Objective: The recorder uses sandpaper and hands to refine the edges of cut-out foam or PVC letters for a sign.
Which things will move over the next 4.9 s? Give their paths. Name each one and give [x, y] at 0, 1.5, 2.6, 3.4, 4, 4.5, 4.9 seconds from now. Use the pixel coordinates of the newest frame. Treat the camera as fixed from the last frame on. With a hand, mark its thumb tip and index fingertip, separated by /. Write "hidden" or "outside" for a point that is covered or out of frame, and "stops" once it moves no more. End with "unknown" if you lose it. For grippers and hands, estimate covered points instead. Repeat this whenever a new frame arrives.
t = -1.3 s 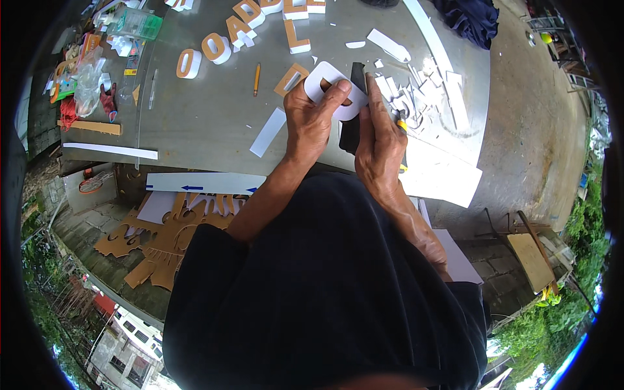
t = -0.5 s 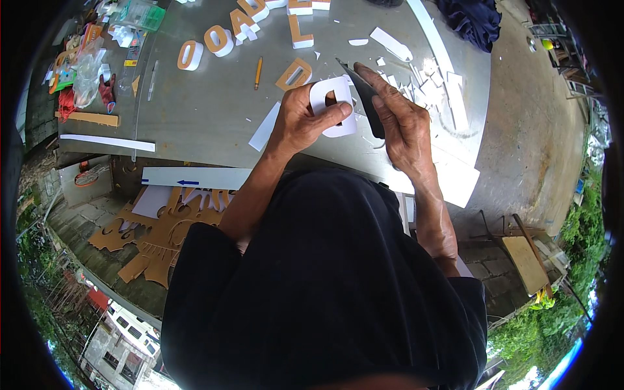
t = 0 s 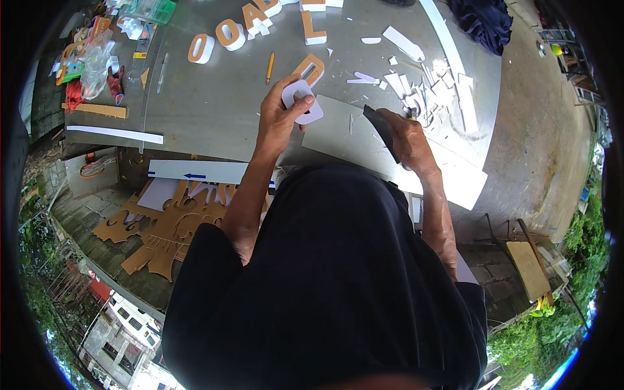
flat white letter D cutout: [302, 101] [377, 79] [325, 87] [337, 94] [350, 99] [339, 114] [339, 116]
thick letter D with tan face and white sides: [310, 70] [318, 75] [323, 91] [330, 93] [319, 105] [331, 126] [334, 128]
dark folded sandpaper: [382, 132] hidden [402, 132] stops
left hand: [307, 92]/[306, 86] [292, 71]/[311, 52] [299, 78]/[323, 59] [323, 96]/[330, 62] [303, 65]/[340, 72] [339, 83]/[362, 105] [338, 87]/[357, 104]
right hand: [390, 131]/[380, 114] [395, 100]/[390, 92] [340, 124]/[344, 111] [333, 124]/[351, 96] [375, 104]/[372, 95] [355, 114]/[354, 95] [348, 143]/[346, 102]

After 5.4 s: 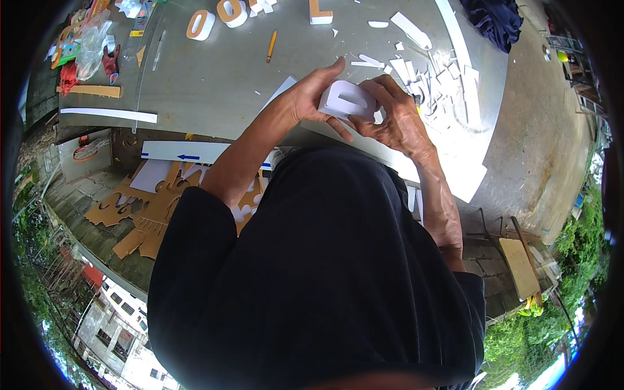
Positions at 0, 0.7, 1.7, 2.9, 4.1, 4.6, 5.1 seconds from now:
flat white letter D cutout: [350, 100] [361, 93] [350, 91] [357, 90] hidden hidden hidden
thick letter D with tan face and white sides: [343, 107] [350, 100] [340, 99] [339, 96] [364, 93] stops
left hand: [342, 58]/[367, 94] [349, 95]/[355, 70] [329, 75]/[340, 67] [352, 99]/[352, 69] [371, 102]/[359, 86] [373, 85]/[358, 92] [371, 89]/[357, 93]
right hand: [359, 118]/[361, 87] [358, 112]/[374, 99] [359, 116]/[359, 97] [352, 121]/[358, 103] [374, 129]/[397, 73] [359, 124]/[375, 60] [360, 118]/[379, 61]

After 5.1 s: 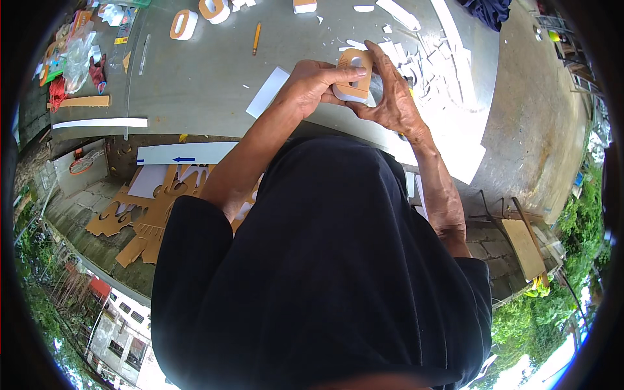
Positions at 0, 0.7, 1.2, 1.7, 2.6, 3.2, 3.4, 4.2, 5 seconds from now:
thick letter D with tan face and white sides: [353, 76] [364, 74] [361, 85] [370, 77] [380, 55] [364, 77] [365, 69] [392, 55] [378, 63]
left hand: [361, 73]/[347, 78] [371, 104]/[360, 64] [367, 100]/[359, 51] [337, 49]/[345, 51] [384, 77]/[365, 41] [363, 89]/[360, 55] [365, 65]/[357, 37] [388, 80]/[362, 35] [345, 68]/[355, 66]
right hand: [352, 104]/[367, 44] [378, 93]/[379, 55] [377, 93]/[377, 62] [392, 78]/[375, 71] [406, 73]/[391, 55] [370, 104]/[376, 67] [372, 89]/[375, 64] [405, 71]/[387, 58] [389, 73]/[377, 67]

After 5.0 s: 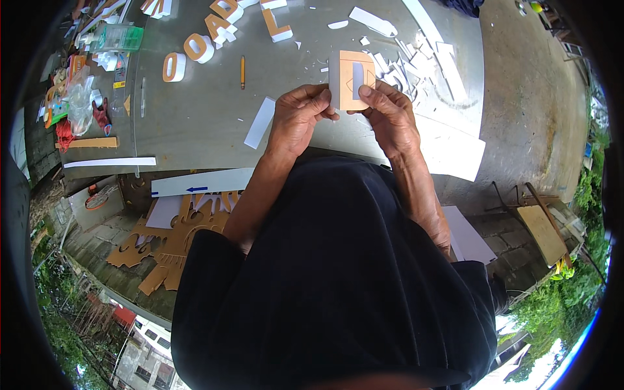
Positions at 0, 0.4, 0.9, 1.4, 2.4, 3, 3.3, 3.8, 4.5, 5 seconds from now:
thick letter D with tan face and white sides: [353, 81] [334, 89] [302, 92] [282, 97] [318, 109] [324, 105] [328, 112] [310, 103] [316, 97] [322, 95]
dark folded sandpaper: hidden hidden [364, 107] [370, 100] [346, 106] [353, 112] [354, 106] [357, 136] [346, 104] [348, 98]
left hand: [323, 92]/[333, 88] [324, 86]/[333, 70] [296, 81]/[303, 73] [269, 86]/[281, 76] [313, 92]/[324, 83] [318, 91]/[330, 82] [323, 96]/[332, 86] [306, 93]/[319, 84] [312, 86]/[325, 77] [314, 77]/[327, 75]
right hand: [363, 90]/[354, 85] [337, 112]/[353, 88] [362, 94]/[365, 87] [368, 105]/[374, 93] [349, 105]/[341, 76] [357, 101]/[348, 76] [357, 98]/[347, 74] [364, 120]/[352, 102] [350, 99]/[346, 67] [351, 91]/[346, 65]

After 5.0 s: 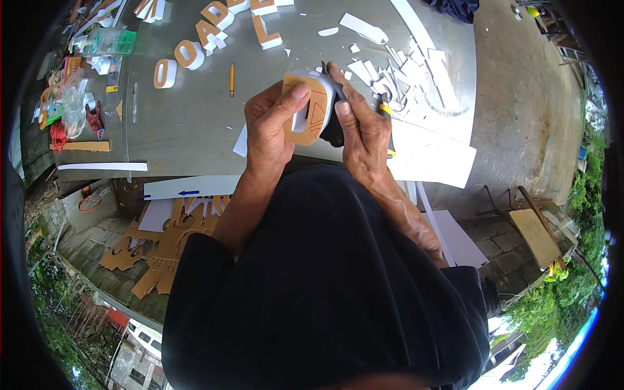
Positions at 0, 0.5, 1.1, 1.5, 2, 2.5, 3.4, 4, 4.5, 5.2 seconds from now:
thick letter D with tan face and white sides: [307, 107] [308, 100] [305, 104] [282, 81] [287, 97] [248, 99] [189, 87] stops
dark folded sandpaper: [333, 109] [333, 104] [335, 107] [356, 125] [355, 122] [353, 119] [353, 119] [353, 119] [353, 119] [360, 117]
thick letter A with tan face and white sides: [208, 32] [208, 32] [208, 32] [208, 32] [208, 32] [208, 32] [206, 31] [224, 43] [214, 98] [214, 109]
flat white letter A cutout: [215, 42] [215, 42] [215, 42] [215, 42] [215, 42] [215, 42] [215, 42] [225, 42] [233, 43] [224, 40]
left hand: [299, 88]/[313, 85] [299, 81]/[312, 79] [301, 84]/[312, 85] [268, 60]/[273, 55] [288, 78]/[295, 75] [231, 91]/[235, 89] [210, 47]/[200, 32] [229, 42]/[220, 32] [234, 41]/[224, 32] [233, 44]/[220, 38]
right hand: [338, 102]/[333, 75] [339, 99]/[336, 72] [339, 98]/[331, 81] [359, 102]/[353, 105] [313, 102]/[319, 83] [259, 101]/[271, 93] [226, 46]/[236, 32] [252, 60]/[261, 51] [245, 116]/[247, 105] [358, 130]/[380, 113]

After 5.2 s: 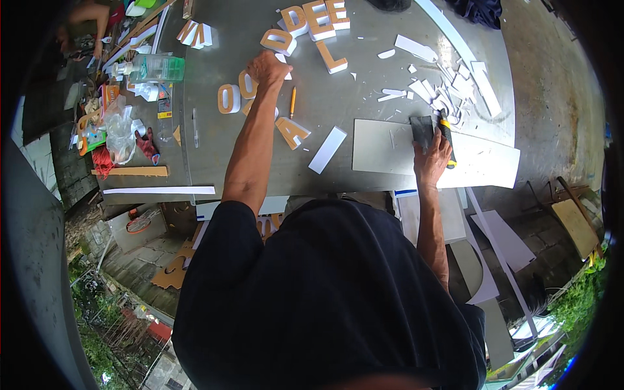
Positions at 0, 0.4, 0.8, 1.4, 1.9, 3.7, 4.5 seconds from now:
dark folded sandpaper: [422, 133] [425, 139] [425, 123] [419, 101] [416, 122] [439, 126] [432, 119]
flat white letter A cutout: [283, 65] [300, 76] [391, 118] [409, 122] [404, 120] [377, 103] [400, 112]
left hand: [290, 68]/[275, 63] [293, 67]/[290, 65] [388, 114]/[382, 99] [409, 107]/[398, 102] [401, 103]/[393, 102] [365, 100]/[363, 85] [393, 110]/[393, 99]
right hand: [420, 144]/[438, 127] [423, 133]/[430, 130] [426, 112]/[423, 103] [419, 102]/[416, 78] [419, 111]/[421, 83] [437, 113]/[429, 95] [417, 105]/[417, 92]

